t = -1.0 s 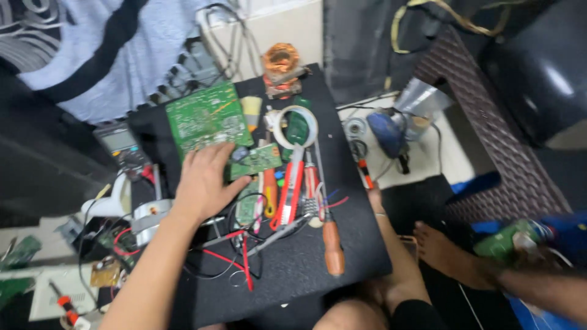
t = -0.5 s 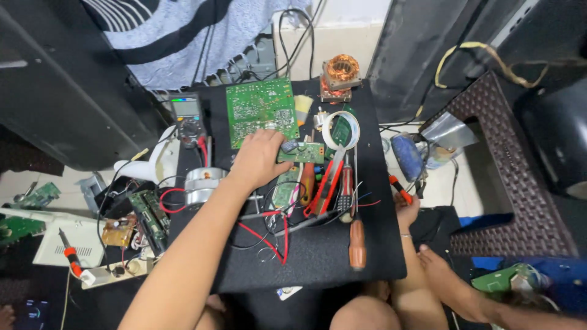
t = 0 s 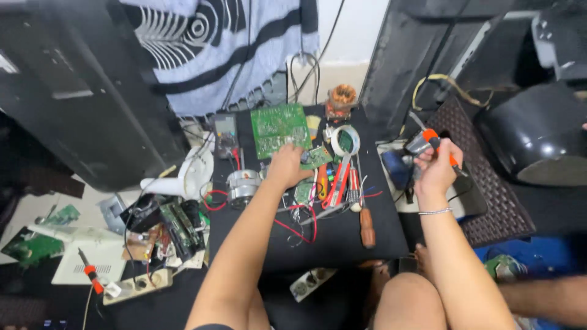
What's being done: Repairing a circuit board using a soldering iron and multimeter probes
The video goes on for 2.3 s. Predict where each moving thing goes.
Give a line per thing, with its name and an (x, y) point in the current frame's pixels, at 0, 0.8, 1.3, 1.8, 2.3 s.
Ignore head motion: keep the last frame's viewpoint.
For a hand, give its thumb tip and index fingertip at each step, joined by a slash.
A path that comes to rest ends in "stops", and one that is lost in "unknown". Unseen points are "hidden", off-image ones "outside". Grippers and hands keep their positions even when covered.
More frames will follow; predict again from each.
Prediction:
small green circuit board: (316, 157) (286, 131) stops
orange-handled soldering iron: (434, 141) (350, 143) (342, 145) stops
left hand: (314, 174)/(302, 150) (285, 150)/(269, 130) stops
right hand: (449, 140)/(445, 143) (361, 142)/(354, 136) (352, 144)/(346, 138) stops

